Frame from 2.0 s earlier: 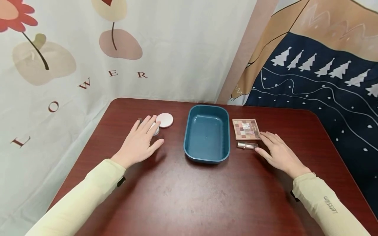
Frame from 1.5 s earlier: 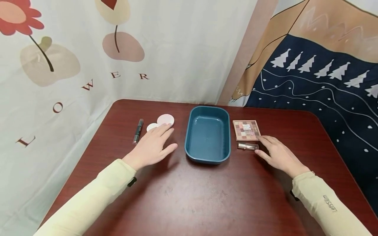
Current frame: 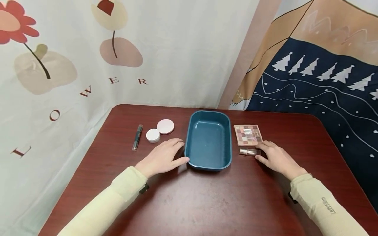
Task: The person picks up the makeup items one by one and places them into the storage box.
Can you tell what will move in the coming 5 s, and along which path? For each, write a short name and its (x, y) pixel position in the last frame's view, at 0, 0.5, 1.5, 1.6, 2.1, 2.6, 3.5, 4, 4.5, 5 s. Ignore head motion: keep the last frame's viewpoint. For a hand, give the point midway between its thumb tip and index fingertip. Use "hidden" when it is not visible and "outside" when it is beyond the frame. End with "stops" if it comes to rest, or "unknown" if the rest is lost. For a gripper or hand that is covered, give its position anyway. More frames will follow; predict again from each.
gold lipstick with clear cap: (249, 152) (249, 152) (249, 152) (249, 152) (249, 151) (250, 141) (232, 143) (223, 149) (216, 155) (213, 157)
right hand: (252, 152) (251, 152) (251, 152) (251, 153) (252, 151) (252, 145) (234, 147) (225, 151) (218, 156) (213, 157)

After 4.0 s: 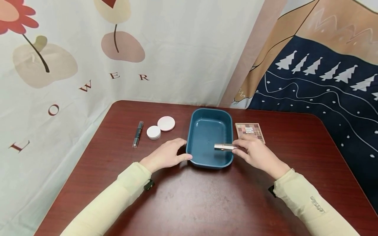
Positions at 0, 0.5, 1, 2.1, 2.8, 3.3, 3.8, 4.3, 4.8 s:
gold lipstick with clear cap: (225, 147) (218, 153) (214, 155) (211, 160) stops
right hand: (227, 149) (219, 154) (215, 155) (213, 161) (213, 153) (223, 142) (234, 135) (242, 132) (245, 132)

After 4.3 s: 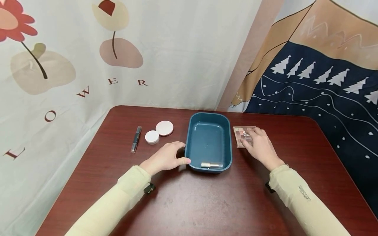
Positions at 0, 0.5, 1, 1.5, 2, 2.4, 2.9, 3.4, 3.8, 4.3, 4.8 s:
square eyeshadow palette: (247, 137) (247, 137) (247, 134) (247, 134) (247, 135) (247, 135) (245, 136) (245, 131) (242, 129) (232, 130) (225, 133)
right hand: (240, 135) (243, 135) (242, 136) (241, 138) (242, 138) (241, 141) (241, 138) (242, 134) (238, 132) (229, 133) (221, 135)

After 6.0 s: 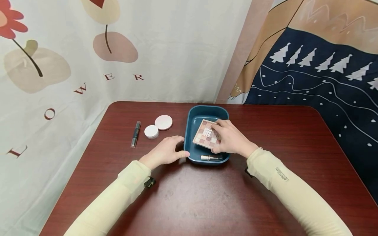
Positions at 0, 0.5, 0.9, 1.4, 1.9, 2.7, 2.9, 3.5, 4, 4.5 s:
square eyeshadow palette: (208, 135) (207, 137) (206, 139) (207, 139) (207, 140) (207, 141) stops
right hand: (206, 138) (205, 141) (204, 141) (204, 142) (205, 143) (205, 144) (205, 144) (205, 143) (208, 138) (220, 136)

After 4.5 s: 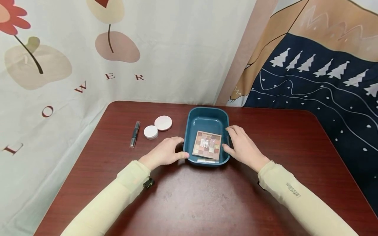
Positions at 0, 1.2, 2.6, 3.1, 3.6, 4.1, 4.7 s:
left hand: (182, 149) (182, 148) (172, 143) (161, 136) (153, 133) (152, 133) (149, 132)
right hand: (220, 137) (221, 150) stops

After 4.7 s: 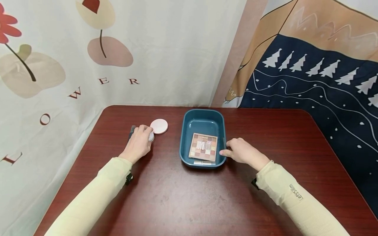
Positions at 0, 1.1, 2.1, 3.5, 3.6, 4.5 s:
small round white jar: (148, 136) (155, 133) (172, 125) (191, 123) (192, 124) (192, 126)
left hand: (145, 136) (153, 132) (170, 125) (190, 124) (190, 125) (190, 129)

